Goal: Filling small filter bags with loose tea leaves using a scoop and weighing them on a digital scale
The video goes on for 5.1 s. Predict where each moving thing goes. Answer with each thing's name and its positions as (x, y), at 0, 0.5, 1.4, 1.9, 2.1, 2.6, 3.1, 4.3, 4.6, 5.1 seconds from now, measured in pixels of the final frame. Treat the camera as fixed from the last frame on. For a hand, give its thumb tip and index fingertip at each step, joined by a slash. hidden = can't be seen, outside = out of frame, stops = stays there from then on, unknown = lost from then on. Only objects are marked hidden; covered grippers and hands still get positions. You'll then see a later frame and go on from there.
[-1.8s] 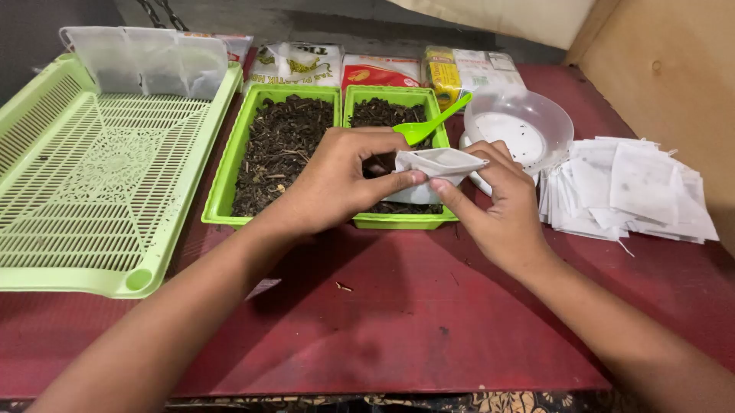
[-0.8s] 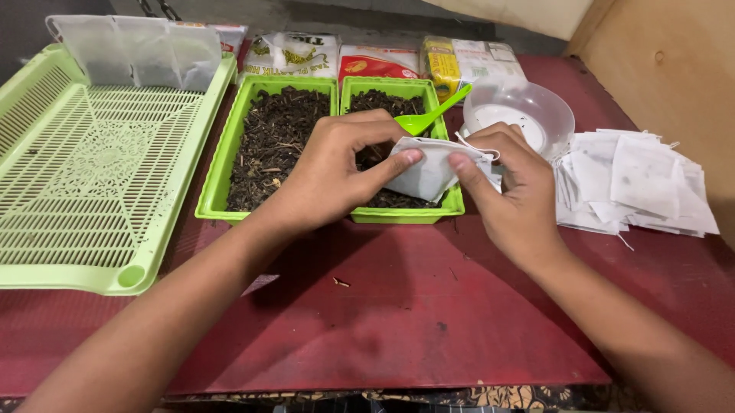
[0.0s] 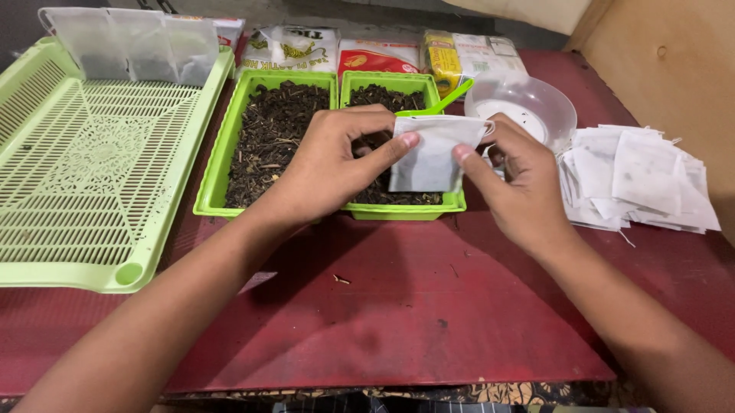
white filter bag with tea: (433, 153) (521, 97) (551, 87) (534, 92) (535, 93) (514, 121) stops
left hand: (405, 136)/(410, 148) (418, 144)/(427, 150) (514, 109)/(550, 100) (504, 107)/(508, 107) (504, 111)/(516, 104) (582, 88)/(583, 94) (541, 104)/(538, 108) (553, 57)/(505, 93) (561, 57)/(546, 64) (540, 91)/(537, 87)
right hand: (464, 146)/(455, 137) (560, 81)/(554, 84) (579, 86)/(588, 81) (548, 124)/(534, 124) (553, 114)/(557, 138) (611, 76)/(596, 110) (613, 79)/(584, 112) (619, 83)/(575, 117) stops

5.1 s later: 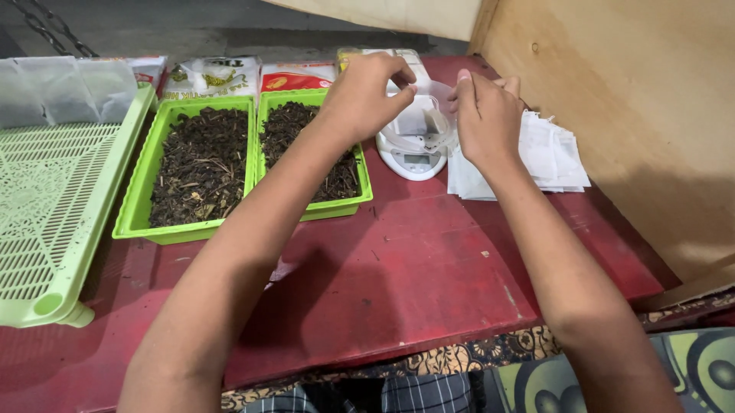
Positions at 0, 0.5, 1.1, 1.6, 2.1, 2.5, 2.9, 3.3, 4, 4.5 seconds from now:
white filter bag with tea: (415, 117) (415, 117) (415, 117) (417, 113) (421, 83) (425, 73) (399, 92) (257, 117) (55, 100) (80, 97)
left hand: (412, 88)/(412, 85) (414, 95)/(415, 84) (417, 97)/(410, 74) (415, 102)/(413, 91) (407, 101)/(400, 99) (403, 59)/(398, 59) (372, 68)/(371, 58) (229, 131)/(228, 134) (32, 107)/(32, 112) (56, 132)/(49, 121)
right hand: (465, 75)/(449, 105) (461, 80)/(459, 91) (444, 93)/(426, 100) (435, 92)/(423, 120) (462, 69)/(432, 81) (445, 71)/(449, 62) (398, 107)/(411, 79) (257, 107)/(262, 107) (69, 77)/(52, 80) (115, 84)/(102, 86)

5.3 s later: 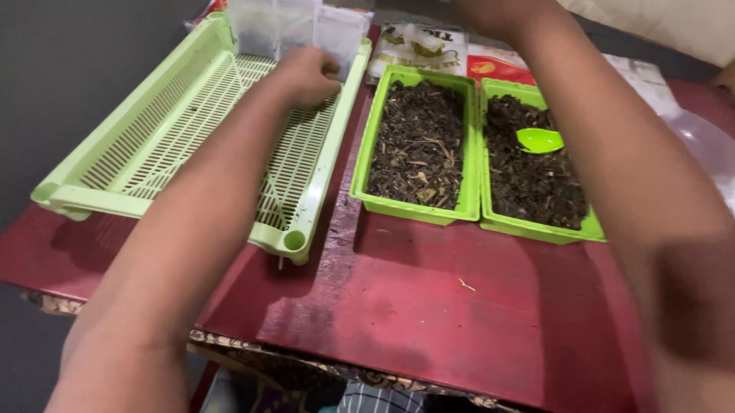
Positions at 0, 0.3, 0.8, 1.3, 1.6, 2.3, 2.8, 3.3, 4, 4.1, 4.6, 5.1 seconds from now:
white filter bag: hidden hidden hidden outside outside outside (582, 186) (554, 184) (539, 166) (534, 160) (525, 157) (525, 165)
left hand: (332, 86)/(340, 80) (344, 40)/(344, 38) outside outside outside outside (713, 198)/(686, 209) (678, 208)/(680, 205) (640, 166)/(622, 152) (620, 156)/(615, 145) (621, 141)/(633, 133) (638, 154)/(651, 130)

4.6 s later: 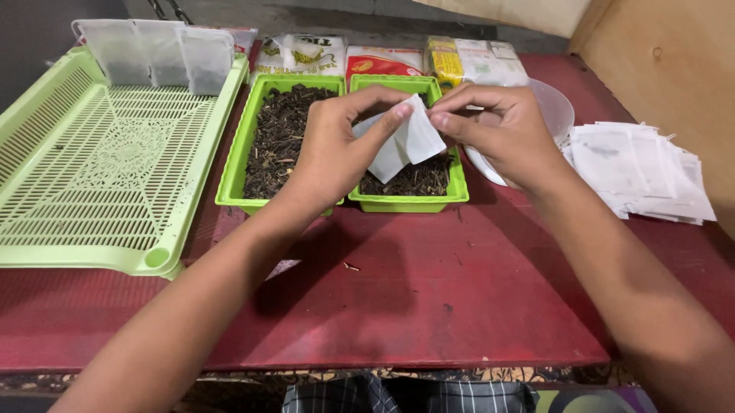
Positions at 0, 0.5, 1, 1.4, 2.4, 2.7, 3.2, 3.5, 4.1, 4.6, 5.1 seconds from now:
white filter bag: (404, 140) (406, 148) (422, 141) (421, 144) (415, 140) (412, 138) (406, 141) (389, 120) (365, 108) (356, 101) (361, 100)
green plastic scoop: (469, 107) (469, 107) (469, 107) (469, 107) (469, 107) (469, 107) (469, 107) (469, 107) (469, 107) (412, 111) (416, 63)
left hand: (407, 107)/(418, 98) (418, 115)/(429, 93) (436, 171)/(425, 97) (444, 173)/(428, 95) (437, 158)/(440, 104) (434, 152)/(433, 105) (424, 138)/(424, 104) (399, 110)/(404, 96) (367, 86)/(371, 74) (355, 80)/(362, 70) (356, 83)/(367, 70)
right hand: (433, 125)/(430, 113) (429, 146)/(425, 133) (435, 134)/(432, 118) (432, 135)/(431, 120) (429, 135)/(430, 119) (429, 137)/(428, 122) (442, 108)/(432, 110) (466, 84)/(446, 81) (464, 88)/(462, 71) (448, 111)/(447, 104) (445, 43)/(448, 41)

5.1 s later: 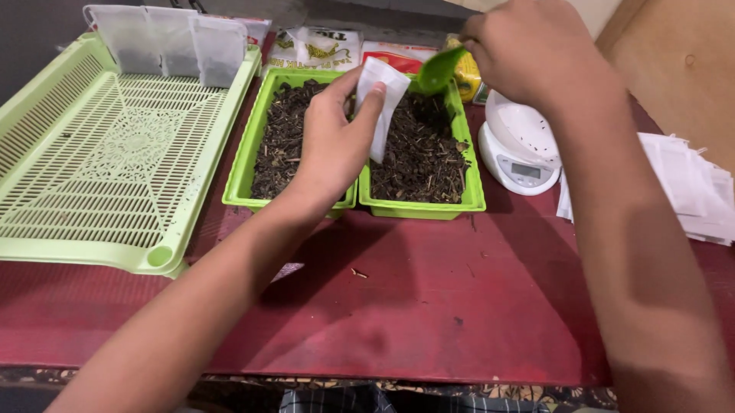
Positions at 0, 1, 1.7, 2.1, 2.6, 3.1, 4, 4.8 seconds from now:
white filter bag: (382, 103) (378, 103) (384, 106) (384, 105) (383, 104) (382, 105) (386, 108) (395, 120)
green plastic scoop: (442, 67) (417, 92) (436, 96) (441, 94) (445, 99) (423, 112) (456, 86) (459, 83)
left hand: (379, 86)/(391, 72) (375, 84)/(389, 82) (379, 84)/(394, 76) (379, 85)/(393, 85) (378, 84)/(393, 90) (377, 83)/(393, 84) (387, 93)/(391, 69) (404, 109)/(403, 77)
right hand: (473, 45)/(476, 44) (443, 79)/(447, 85) (453, 72)/(459, 80) (471, 63)/(464, 71) (471, 60)/(475, 73) (437, 85)/(440, 94) (482, 50)/(497, 67) (489, 42)/(492, 60)

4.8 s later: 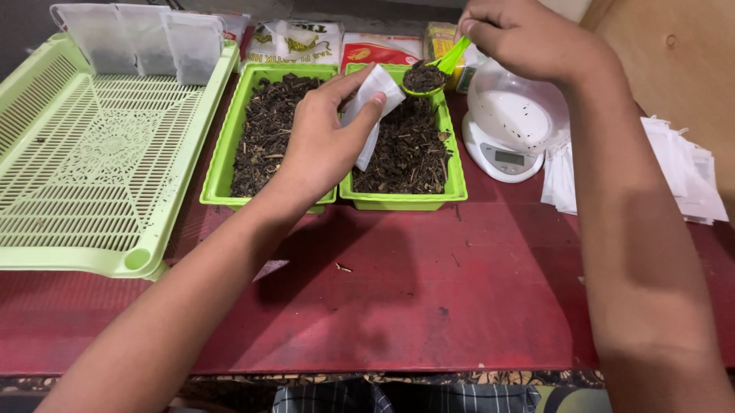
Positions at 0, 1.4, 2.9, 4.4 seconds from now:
white filter bag: (372, 110) (382, 122) (385, 112) (386, 110)
green plastic scoop: (438, 70) (427, 67) (404, 51) (398, 61)
left hand: (379, 98)/(378, 66) (401, 126)/(378, 67) (377, 88)/(370, 48) (378, 85)/(375, 72)
right hand: (465, 27)/(469, 45) (448, 28)/(452, 49) (413, 20)/(419, 25) (408, 59)/(398, 46)

